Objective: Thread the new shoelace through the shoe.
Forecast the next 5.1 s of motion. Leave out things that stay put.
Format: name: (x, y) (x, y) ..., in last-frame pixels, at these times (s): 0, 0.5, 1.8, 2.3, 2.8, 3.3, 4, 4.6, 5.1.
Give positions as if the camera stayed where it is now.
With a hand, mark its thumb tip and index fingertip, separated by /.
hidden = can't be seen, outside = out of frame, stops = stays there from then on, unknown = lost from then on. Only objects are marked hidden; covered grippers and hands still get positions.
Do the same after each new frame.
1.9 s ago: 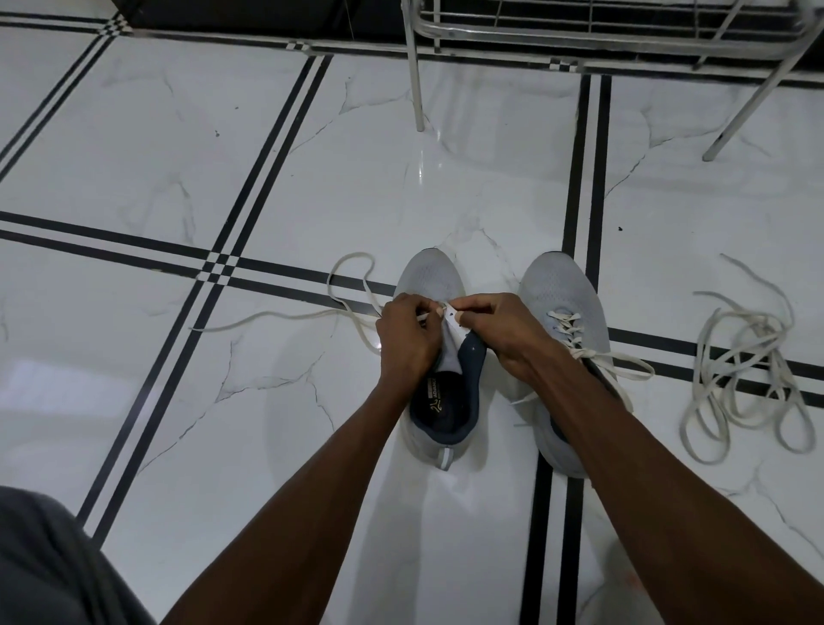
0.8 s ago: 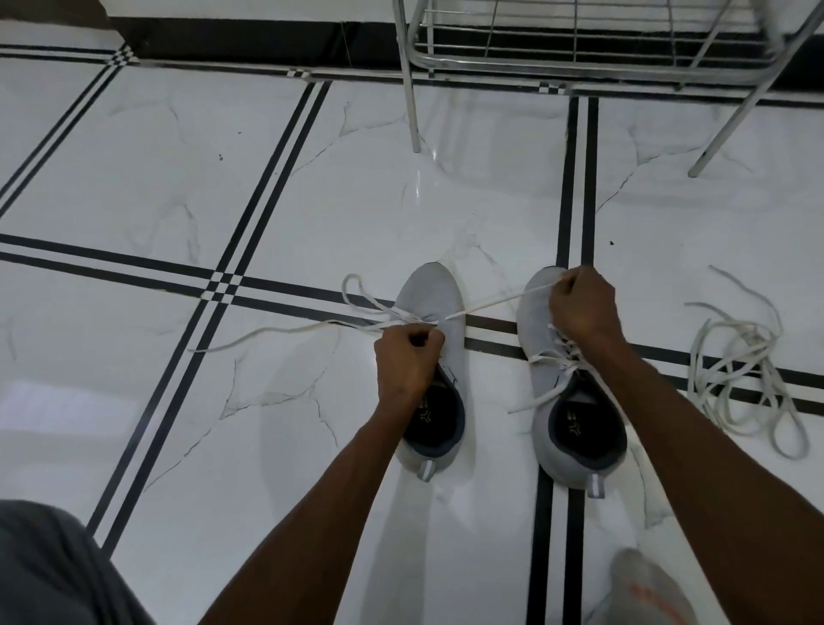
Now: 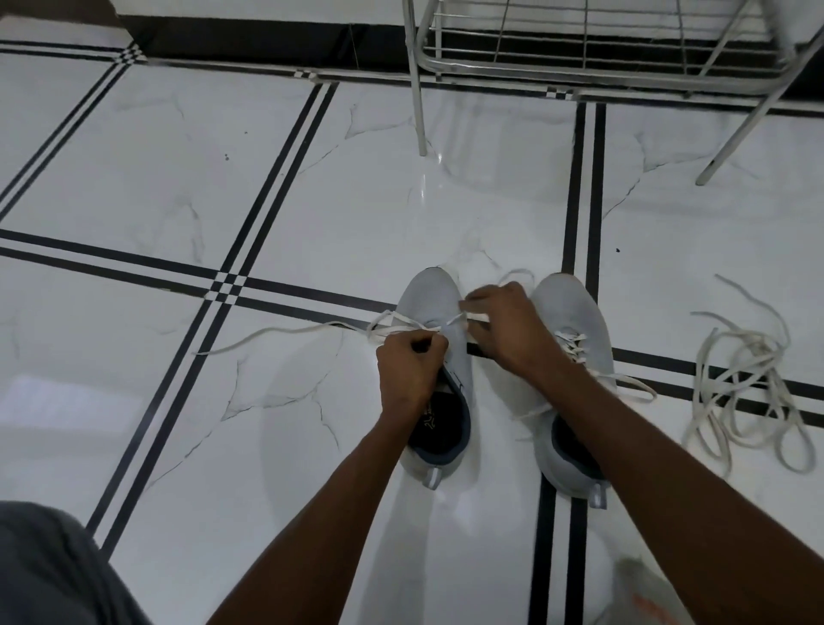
grey sneaker with navy lining: (439, 376) (438, 377) (429, 382) (428, 381) (436, 378) (437, 306) stops
white shoelace: (429, 326) (428, 327) (429, 329) (428, 329) (426, 329) (436, 186) outside (450, 1) (436, 244)
left hand: (439, 336)/(445, 358) (436, 336)/(442, 357) (388, 329)/(381, 335) (402, 327)/(398, 335) (392, 320)/(386, 345) (407, 94)/(401, 159) outside outside (408, 183)/(407, 184)
right hand: (472, 322)/(463, 310) (464, 321)/(459, 291) (472, 329)/(479, 332) (456, 324)/(459, 331) (455, 313)/(466, 333) (437, 75)/(431, 123) outside outside (440, 177)/(447, 180)

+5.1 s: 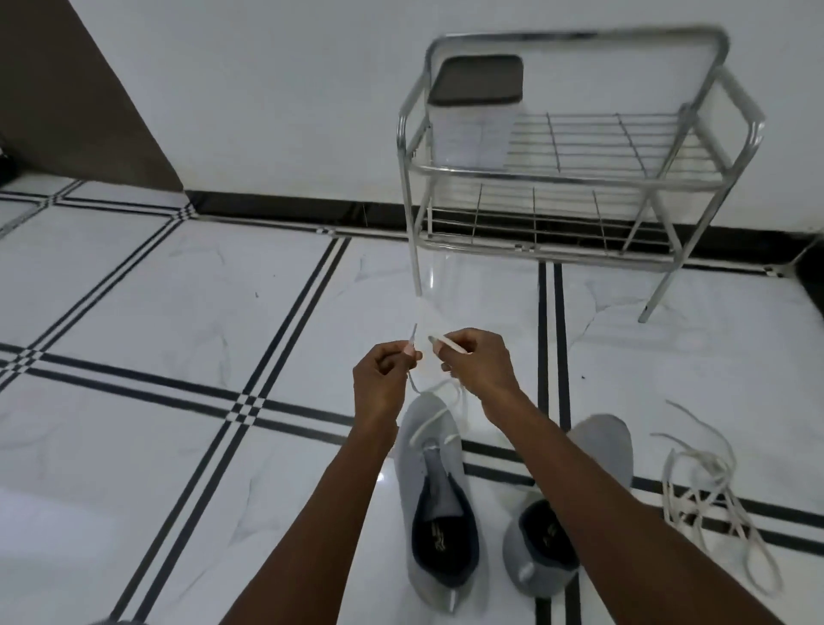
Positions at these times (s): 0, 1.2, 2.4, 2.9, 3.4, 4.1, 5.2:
white shoelace: (433, 393) (429, 447) (436, 450) (435, 447) (450, 415) (442, 224) (460, 338)
left hand: (411, 349)/(410, 347) (394, 446)/(400, 454) (405, 443)/(404, 459) (412, 433)/(418, 448) (399, 380)/(418, 391) (407, 153)/(430, 156) (398, 253)/(404, 251)
right hand: (434, 345)/(439, 346) (453, 450)/(453, 454) (458, 453)/(459, 455) (460, 443)/(455, 444) (463, 366)/(449, 365) (442, 143)/(424, 145) (440, 261)/(434, 249)

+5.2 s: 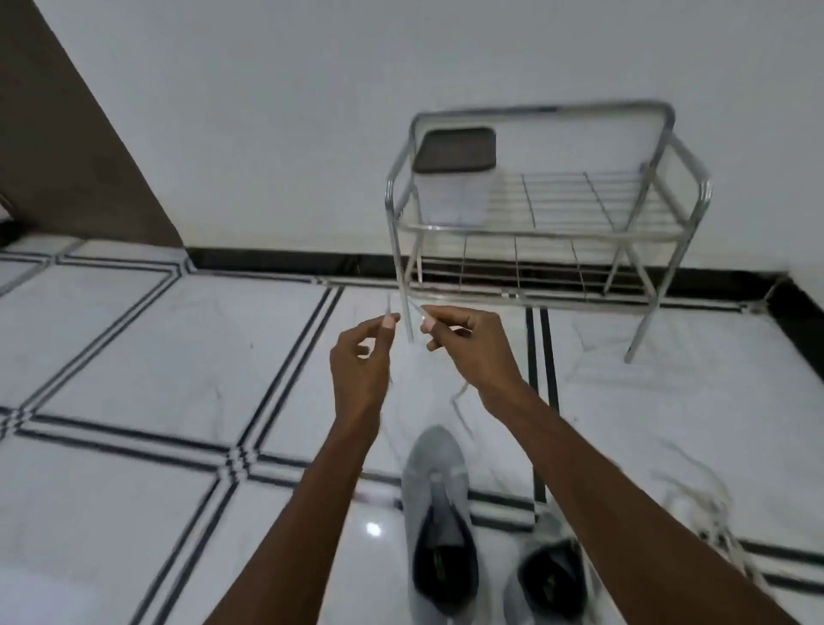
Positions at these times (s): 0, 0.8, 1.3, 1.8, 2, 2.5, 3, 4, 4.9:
grey sneaker with navy lining: (440, 528) (444, 540) (444, 546) (439, 540) (446, 546) (447, 546) (442, 551) (451, 554) (451, 560)
white shoelace: (451, 393) (425, 491) (426, 494) (429, 495) (429, 500) (432, 497) (420, 505) (408, 523) (446, 485)
left hand: (388, 315)/(395, 312) (429, 507)/(429, 503) (421, 505)/(424, 498) (415, 493)/(431, 502) (422, 506)/(426, 507) (412, 507)/(415, 510) (424, 514)/(426, 515) (335, 567)/(331, 576) (441, 479)/(446, 488)
right hand: (428, 321)/(423, 310) (441, 503)/(438, 502) (434, 502)/(437, 511) (434, 501)/(431, 506) (438, 503)/(442, 488) (437, 516)/(438, 525) (427, 519)/(430, 522) (443, 525)/(441, 529) (454, 438)/(442, 454)

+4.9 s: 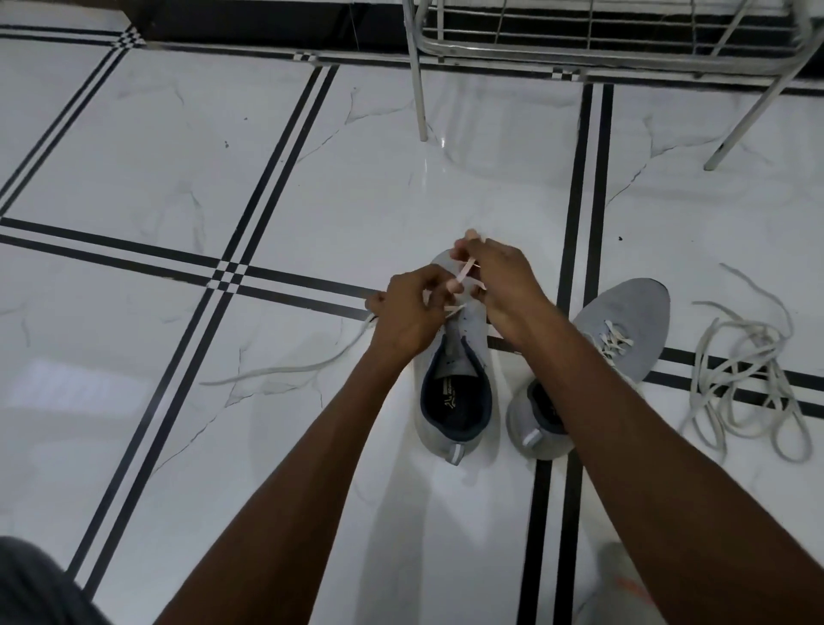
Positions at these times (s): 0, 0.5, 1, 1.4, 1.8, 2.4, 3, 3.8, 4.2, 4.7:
grey sneaker with navy lining: (453, 361) (453, 361) (453, 361) (453, 361) (453, 361) (457, 357) (455, 359) (452, 360) (442, 358) (437, 358)
white shoelace: (453, 286) (452, 281) (449, 302) (419, 301) (429, 312) (435, 322) (434, 321) (440, 313) (441, 310) (447, 312)
left hand: (449, 280)/(453, 290) (463, 271)/(451, 256) (451, 273)/(454, 274) (363, 294)/(358, 288) (448, 265)/(454, 277) (445, 318)/(446, 320) (454, 317)/(455, 318) (459, 324)/(462, 339) (447, 324)/(451, 336) (438, 321)/(440, 340)
right hand: (468, 231)/(451, 250) (459, 253)/(446, 254) (461, 255)/(451, 249) (478, 257)/(466, 258) (441, 290)/(429, 300) (461, 321)/(476, 337) (475, 321)/(468, 313) (485, 315)/(478, 319) (481, 313)/(480, 298) (491, 312)/(482, 301)

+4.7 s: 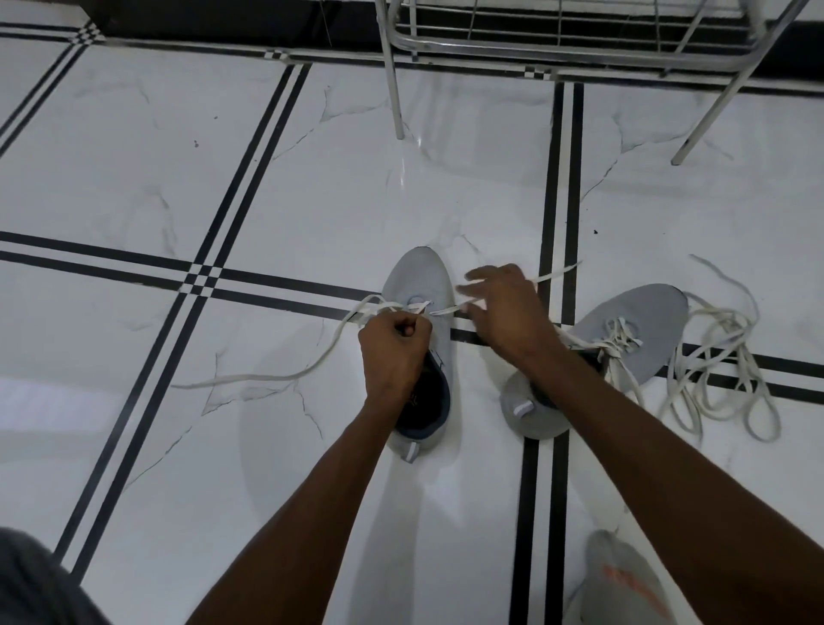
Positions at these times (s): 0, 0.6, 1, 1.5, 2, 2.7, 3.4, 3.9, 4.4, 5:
grey sneaker with navy lining: (420, 354) (421, 355) (417, 357) (413, 356) (413, 356) (413, 356) (404, 363) (412, 361) (413, 358) (419, 356)
white shoelace: (429, 309) (425, 311) (419, 310) (447, 295) (433, 283) (411, 294) (383, 313) (387, 312) (389, 310) (392, 305)
left hand: (420, 318)/(422, 337) (421, 320)/(426, 340) (428, 316)/(413, 297) (454, 282)/(456, 280) (421, 257)/(423, 264) (415, 285)/(401, 263) (388, 327)/(394, 338) (390, 327)/(398, 331) (386, 324)/(397, 327) (394, 322)/(395, 324)
right hand: (472, 307)/(463, 297) (465, 318)/(467, 329) (475, 302)/(468, 306) (464, 284)/(470, 286) (487, 265)/(494, 271) (464, 243)/(448, 245) (411, 323)/(403, 321) (418, 319)/(413, 324) (409, 324)/(410, 325) (402, 320)/(417, 324)

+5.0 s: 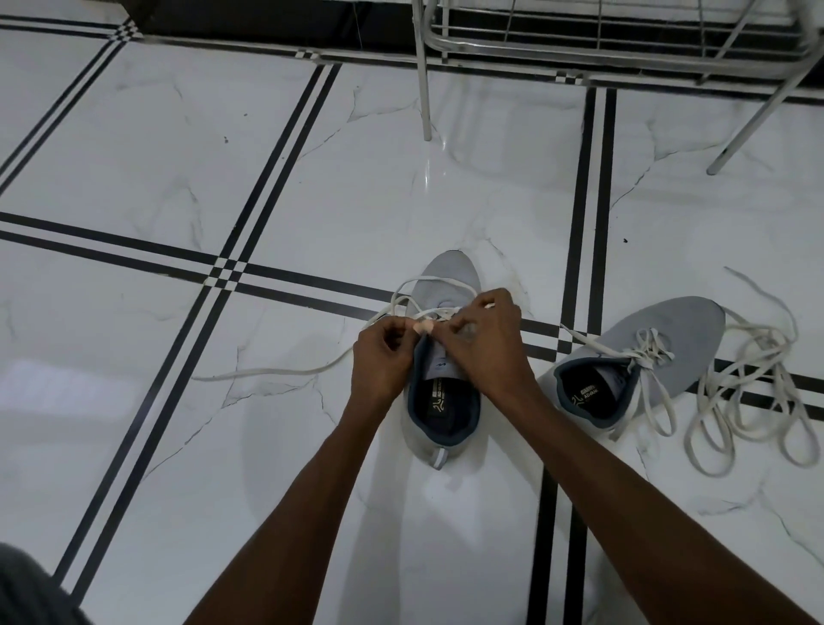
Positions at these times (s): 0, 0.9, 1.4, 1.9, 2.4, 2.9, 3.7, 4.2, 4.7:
white shoelace: (417, 307) (404, 323) (402, 320) (406, 318) (446, 304) (426, 308) (419, 317) (425, 319) (430, 321)
left hand: (418, 324)/(419, 326) (343, 344)/(342, 343) (350, 336)/(346, 329) (384, 312)/(385, 323) (444, 283)/(451, 300) (362, 314)/(373, 325) (395, 263)/(397, 270) (438, 322)/(438, 322) (443, 330)/(439, 328)
right hand: (427, 322)/(442, 326) (441, 333)/(437, 337) (443, 335)/(440, 335) (441, 338)/(440, 341) (475, 259)/(444, 291) (533, 246)/(519, 238) (440, 329)/(450, 309) (461, 326)/(453, 326) (462, 328)/(455, 324)

